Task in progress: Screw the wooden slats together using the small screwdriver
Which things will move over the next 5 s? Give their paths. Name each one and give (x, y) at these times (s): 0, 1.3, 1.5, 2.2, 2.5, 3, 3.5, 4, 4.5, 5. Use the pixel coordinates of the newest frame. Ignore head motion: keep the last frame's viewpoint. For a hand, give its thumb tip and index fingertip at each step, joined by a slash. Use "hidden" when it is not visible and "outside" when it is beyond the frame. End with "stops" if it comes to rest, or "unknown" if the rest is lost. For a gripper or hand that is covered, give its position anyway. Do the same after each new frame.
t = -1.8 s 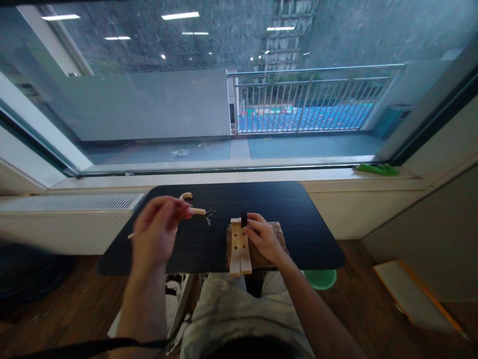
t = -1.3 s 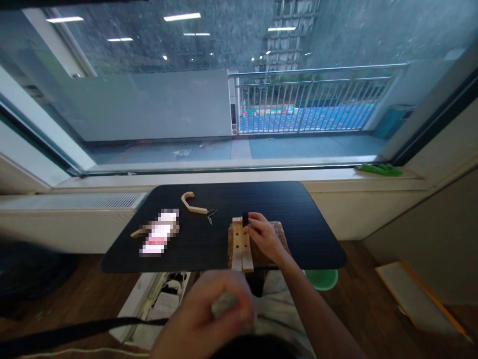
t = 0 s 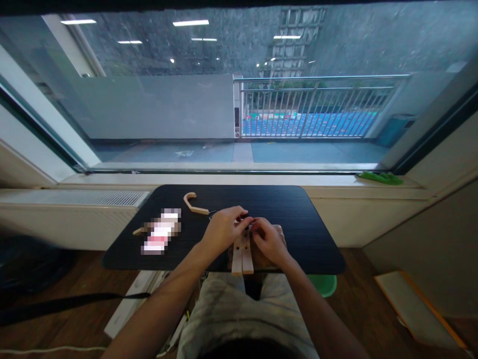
right hand: (255, 233)/(249, 231) (252, 229)/(245, 220) stops

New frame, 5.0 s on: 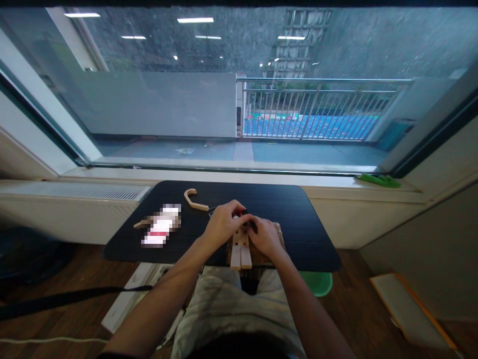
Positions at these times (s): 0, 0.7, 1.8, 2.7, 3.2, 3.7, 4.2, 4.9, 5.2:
small black screwdriver: (246, 215) (246, 216) (246, 220) (246, 221) (247, 221) (247, 223) (240, 205) (242, 259) (287, 236)
left hand: (250, 215)/(245, 212) (248, 215)/(247, 212) (246, 215)/(252, 213) (248, 215)/(250, 210) (246, 214)/(253, 210) (250, 216)/(258, 212) (240, 196)/(241, 192) (226, 239)/(231, 236) (227, 247)/(231, 241)
right hand: (248, 226)/(245, 221) (249, 226)/(246, 220) (248, 226)/(246, 220) (249, 226)/(246, 220) (250, 226)/(246, 221) (249, 226)/(246, 221) (256, 220)/(251, 211) (252, 267)/(249, 269) (285, 246)/(281, 248)

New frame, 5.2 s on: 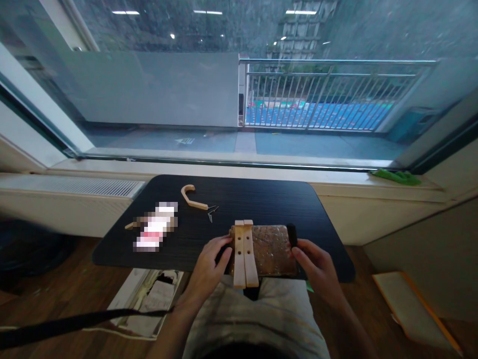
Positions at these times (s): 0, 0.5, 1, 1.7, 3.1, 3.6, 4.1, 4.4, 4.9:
small black screwdriver: (293, 237) (290, 245) (285, 241) (282, 240) (279, 241) (281, 246) (279, 247) (285, 242) (269, 232)
small dark screw: hidden hidden hidden (209, 217) (225, 248) (246, 249) stops
left hand: (228, 247)/(232, 239) (231, 251)/(236, 240) (209, 231)/(212, 236) (209, 218)/(205, 223) (223, 239)/(225, 238) (245, 247)/(247, 250) (246, 252)/(248, 256) (247, 253)/(250, 254) (247, 253)/(256, 239)
right hand: (291, 248)/(286, 249) (289, 254)/(284, 258) (285, 251)/(282, 251) (282, 250)/(280, 250) (281, 252)/(278, 251) (282, 257)/(279, 256) (282, 259)/(279, 257) (286, 252)/(281, 249) (264, 237)/(260, 233)

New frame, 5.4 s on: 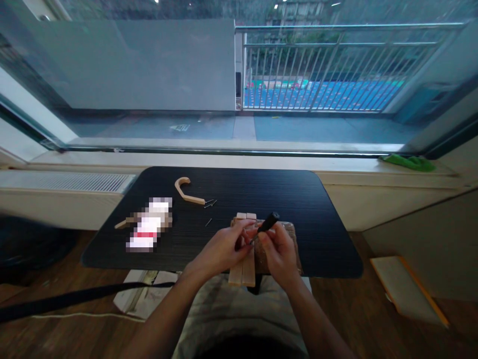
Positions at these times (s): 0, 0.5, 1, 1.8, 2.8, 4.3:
small black screwdriver: (267, 224) (263, 222) (256, 224) (261, 223) (258, 223) (251, 221)
left hand: (250, 245)/(258, 223) (248, 246)/(257, 223) (246, 246)/(257, 220) (247, 244)/(257, 215) (245, 234)/(251, 216) (259, 224)/(265, 213)
right hand: (260, 233)/(256, 227) (257, 232)/(253, 224) (253, 234)/(247, 224) (257, 232)/(250, 223) (253, 233)/(246, 223) (250, 236)/(243, 235)

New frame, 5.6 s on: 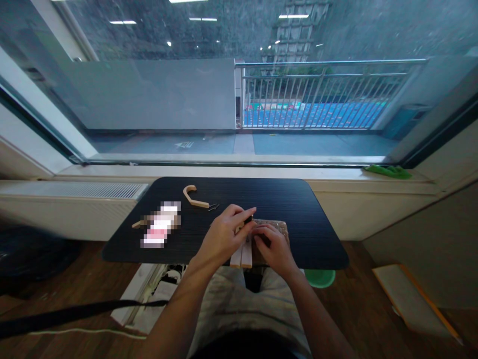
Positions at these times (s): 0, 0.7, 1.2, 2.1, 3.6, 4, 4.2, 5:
left hand: (251, 222)/(257, 209) (249, 222)/(255, 216) (248, 222)/(255, 216) (249, 223)/(254, 217) (253, 225)/(259, 218) (255, 226)/(259, 219) (256, 224)/(259, 217) (248, 222)/(252, 215)
right hand: (257, 236)/(250, 235) (260, 230)/(253, 230) (259, 228)/(252, 228) (251, 231)/(248, 223) stops

